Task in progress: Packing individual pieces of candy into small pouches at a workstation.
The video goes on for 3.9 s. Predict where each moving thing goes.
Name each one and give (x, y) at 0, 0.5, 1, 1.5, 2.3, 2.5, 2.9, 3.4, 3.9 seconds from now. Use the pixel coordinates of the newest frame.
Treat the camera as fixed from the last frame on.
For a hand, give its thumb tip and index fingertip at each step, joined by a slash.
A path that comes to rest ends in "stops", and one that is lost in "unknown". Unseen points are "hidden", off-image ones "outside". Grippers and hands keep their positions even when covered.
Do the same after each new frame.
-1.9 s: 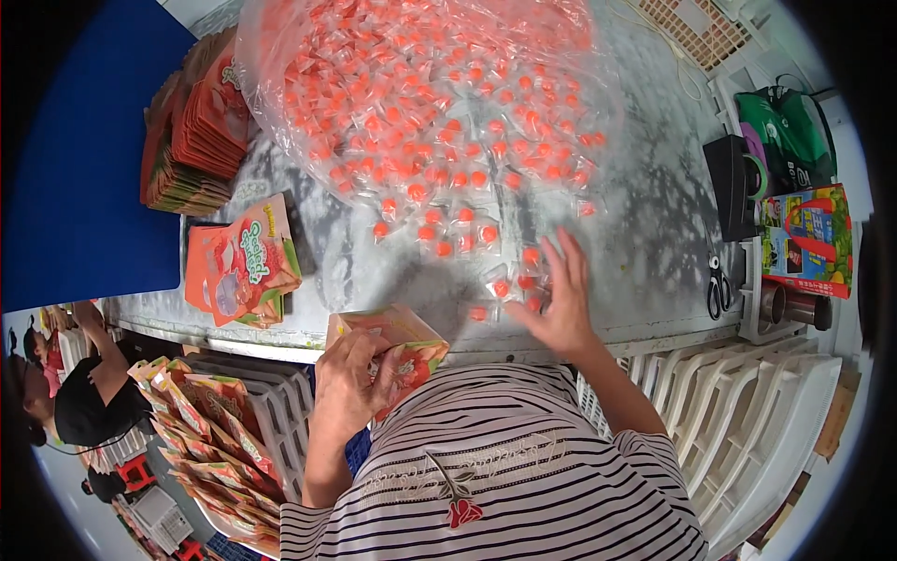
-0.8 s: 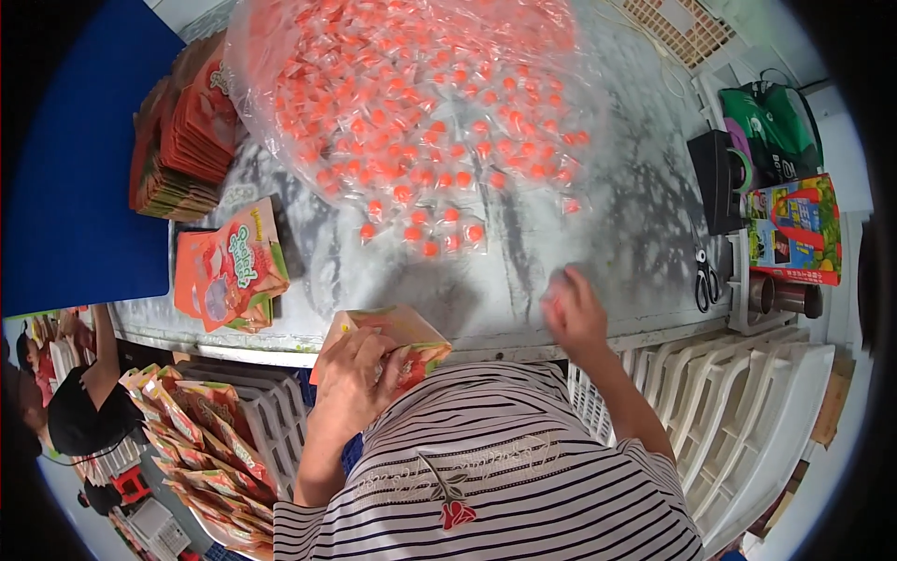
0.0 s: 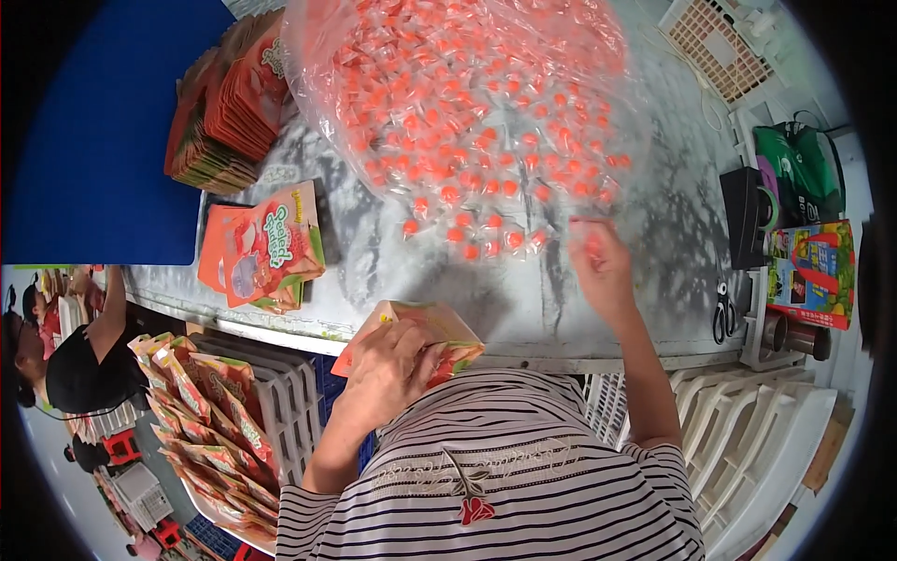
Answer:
handful of wrapped red candies: (590, 248) (530, 275) (456, 325) hidden hidden hidden hidden hidden hidden
handful of wrapped red candies: (484, 237) (484, 237) (484, 237) (484, 237) (484, 237) (484, 237) (475, 238) (456, 256) (533, 251)
left hand: (437, 352)/(426, 342) (441, 353)/(432, 345) (461, 371)/(454, 355) (464, 368)/(458, 355) (449, 378)/(443, 368) (433, 371)/(428, 360) (419, 359)/(408, 349) (425, 355)/(411, 347) (431, 345)/(422, 337)
right hand: (571, 239)/(570, 225) (503, 285)/(496, 271) (467, 348)/(459, 315) (412, 283)/(428, 272) (440, 335)/(438, 308) (431, 360)/(431, 340) (456, 263)/(461, 220) (441, 269)/(443, 235) (510, 251)/(510, 242)

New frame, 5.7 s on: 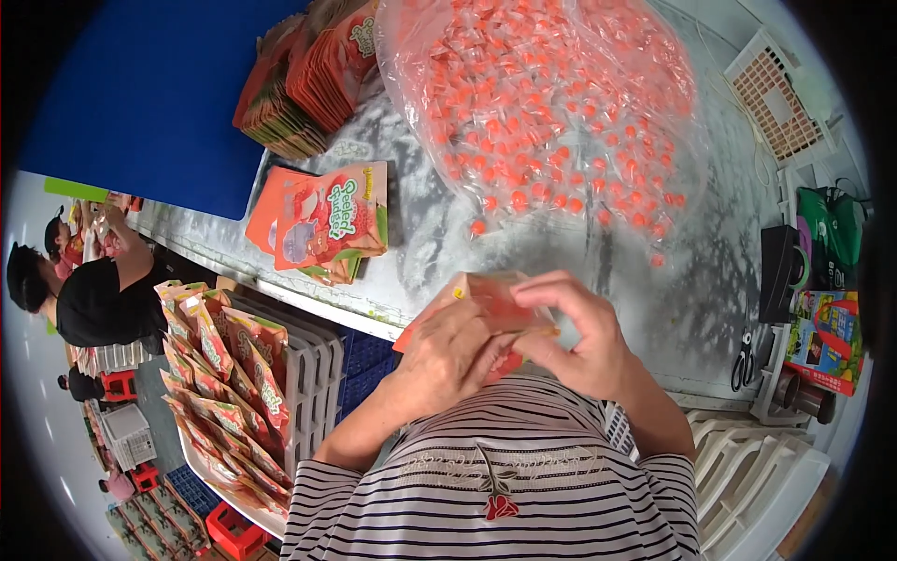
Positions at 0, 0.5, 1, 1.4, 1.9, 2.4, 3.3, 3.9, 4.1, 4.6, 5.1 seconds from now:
red Peeled Fudge pouch: (479, 320) (525, 318) (575, 363) (550, 335) (522, 309) (520, 305) (523, 303) (532, 290) (539, 281) (533, 290) (525, 298)
left hand: (505, 341)/(502, 329) (489, 353)/(465, 237) (575, 359)/(606, 313) (544, 317)/(566, 282) (478, 259)/(514, 262) (502, 272)/(503, 259) (499, 267)/(503, 261) (490, 253)/(501, 256) (487, 252)/(493, 253) (488, 257)/(498, 251) (506, 269)/(510, 256)
right hand: (522, 331)/(513, 304) (561, 377)/(563, 369) (600, 415)/(589, 357) (560, 361)/(567, 341) (553, 274)/(565, 229) (555, 265)/(546, 257) (542, 268)/(531, 256) (577, 252)/(572, 256) (586, 248)/(579, 250) (579, 254)/(568, 248) (567, 261)/(560, 258)

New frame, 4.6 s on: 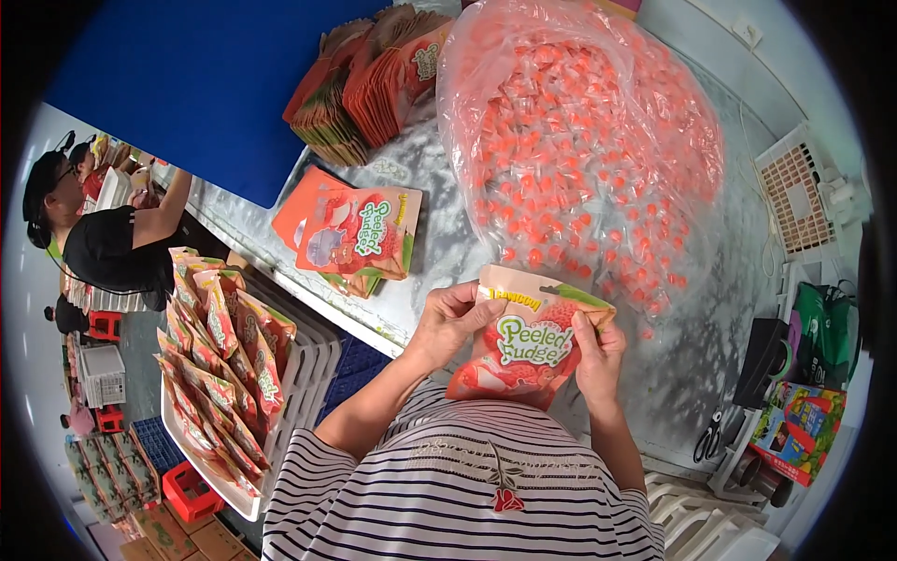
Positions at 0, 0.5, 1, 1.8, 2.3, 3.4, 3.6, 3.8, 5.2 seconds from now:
red Peeled Fudge pouch: (530, 341) (522, 347) (536, 260) (129, 370) (178, 385) hidden hidden hidden hidden
red Peeled Fudge pouch: (360, 231) (360, 231) (360, 231) (360, 231) (360, 231) (392, 242) (412, 258) (436, 267) (509, 312)
red Peeled Fudge pouch: hidden hidden hidden hidden hidden hidden (354, 275) (365, 275) (358, 245)
left hand: (498, 306)/(508, 301) (511, 319)/(517, 307) (518, 331)/(470, 256) (148, 390)/(118, 381) (185, 390)/(178, 388) (332, 254)/(328, 226) (351, 244)/(351, 229) (366, 249)/(368, 246) (478, 315)/(516, 288)
right hand: (577, 317)/(569, 310) (565, 322)/(559, 317) (585, 282)/(575, 281) (439, 301)/(433, 294) (522, 266)/(521, 269) (458, 221)/(463, 225) (485, 240)/(479, 238) (509, 247)/(503, 240) (535, 324)/(544, 338)

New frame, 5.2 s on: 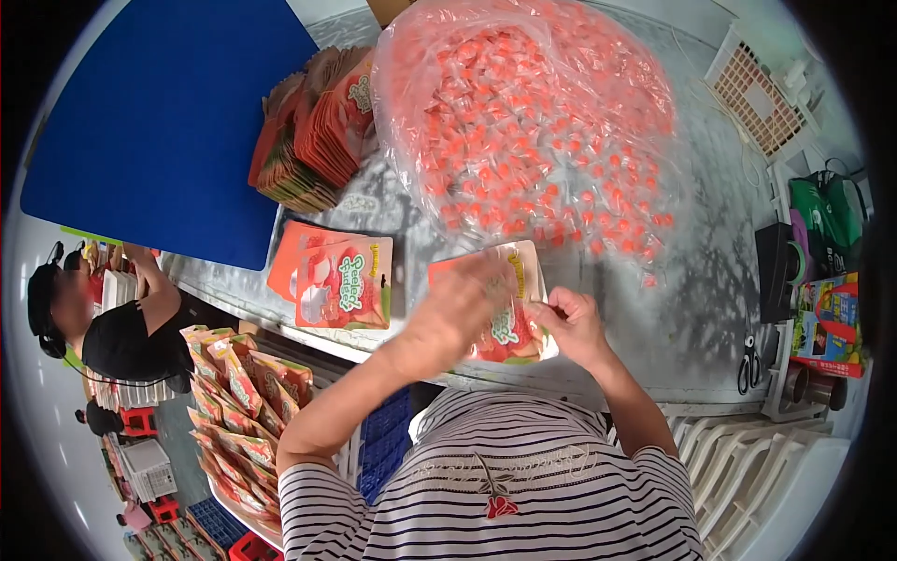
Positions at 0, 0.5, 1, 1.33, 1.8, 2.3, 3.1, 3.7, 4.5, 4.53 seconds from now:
red Peeled Fudge pouch: (491, 300) (500, 379) (473, 359) (467, 353) (482, 362) (471, 367) stops
handful of wrapped red candies: hidden hidden hidden (620, 239) (619, 241) (575, 295) (572, 295) (543, 321) (551, 332) (550, 331)
left hand: (470, 315)/(496, 278) (479, 355)/(503, 329) (475, 381)/(486, 366) (489, 401)/(501, 383) (485, 376)/(491, 356) (476, 374)/(471, 356) (476, 375)/(472, 357) stops
right hand: (531, 307)/(544, 318) (502, 360)/(528, 359) (502, 363)/(504, 359) (510, 341)/(512, 340) (591, 250)/(603, 223) (630, 268)/(622, 259) (566, 309)/(557, 282) (529, 347)/(528, 326) (534, 365)/(544, 314) (530, 364)/(536, 319)

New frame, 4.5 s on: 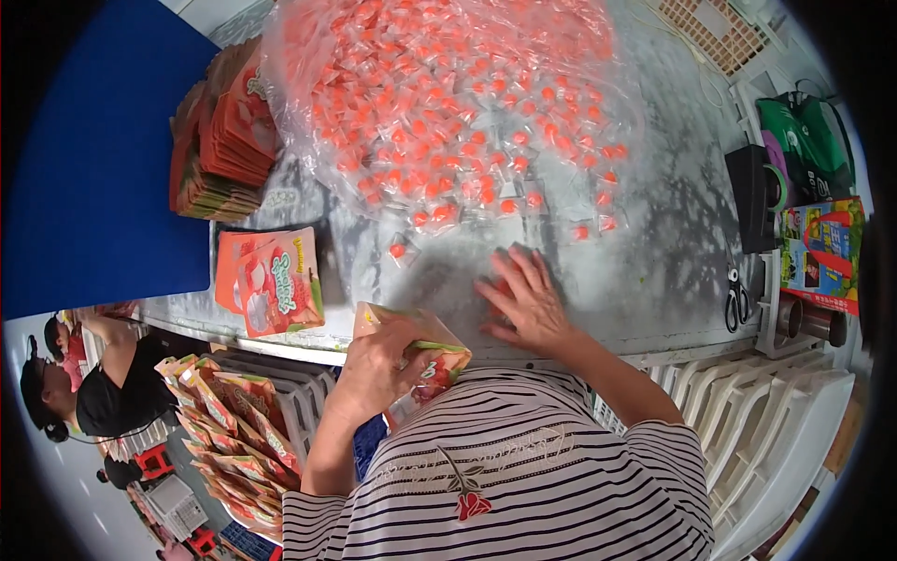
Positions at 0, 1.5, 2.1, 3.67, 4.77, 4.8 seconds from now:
red Peeled Fudge pouch: (416, 358) (420, 333) (429, 323) (417, 340) (436, 326) (437, 326)
handful of wrapped red candies: (506, 292) (471, 296) hidden hidden hidden hidden
handful of wrapped red candies: hidden hidden (567, 211) (567, 211) (501, 282) (494, 284)
left hand: (428, 356)/(423, 336) (483, 354)/(487, 336) (480, 354)/(482, 337) (427, 338)/(421, 329) (469, 341)/(467, 325) (472, 343)/(468, 327)
right hand: (489, 330)/(486, 282) (466, 287)/(457, 271) (488, 297)/(479, 277) (610, 222)/(609, 210) (497, 276)/(491, 274) (487, 282)/(483, 278)

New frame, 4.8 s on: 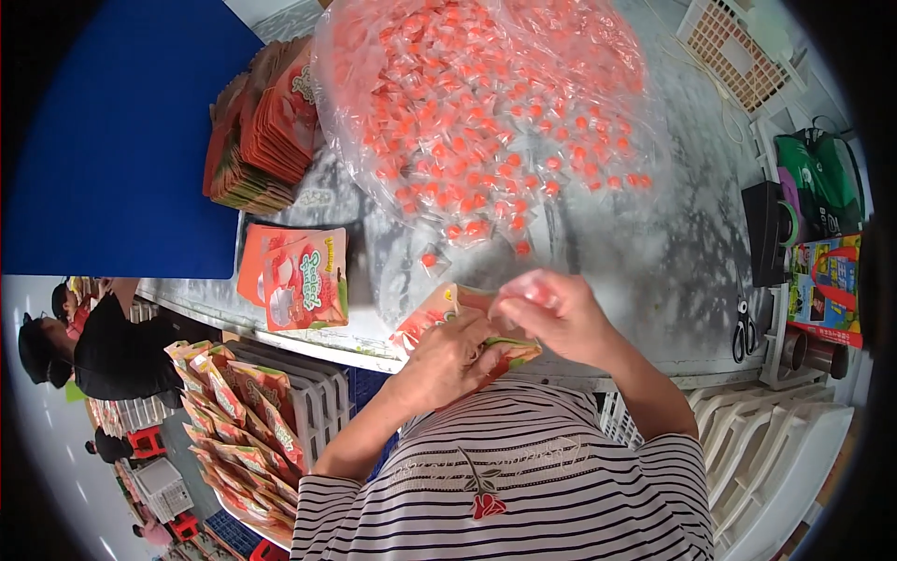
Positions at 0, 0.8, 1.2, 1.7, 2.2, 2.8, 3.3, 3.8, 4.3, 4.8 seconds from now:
red Peeled Fudge pouch: (464, 334) (453, 327) (461, 333) (461, 337) (455, 344) (446, 342) (447, 342) (418, 349) (421, 345) (456, 324)
handful of wrapped red candies: (527, 296) (491, 303) hidden hidden hidden hidden hidden hidden hidden hidden
handful of wrapped red candies: hidden hidden hidden hidden (477, 241) (478, 264) (507, 276) (511, 281) (510, 288) (556, 269)
left hand: (496, 353)/(494, 337) (506, 361)/(502, 345) (507, 363)/(507, 347) (512, 366)/(513, 352) (500, 372)/(496, 362) (476, 371)/(469, 363) (477, 369)/(469, 362) (429, 353)/(419, 351) (434, 352)/(425, 350) (483, 348)/(477, 337)
right hand: (518, 296)/(514, 292) (496, 278)/(485, 274) (523, 331)/(505, 304) (525, 340)/(506, 315) (510, 320)/(498, 305) (457, 273)/(462, 260) (516, 239)/(514, 215) (567, 255)/(568, 234) (492, 307)/(496, 272) (536, 269)/(539, 251)

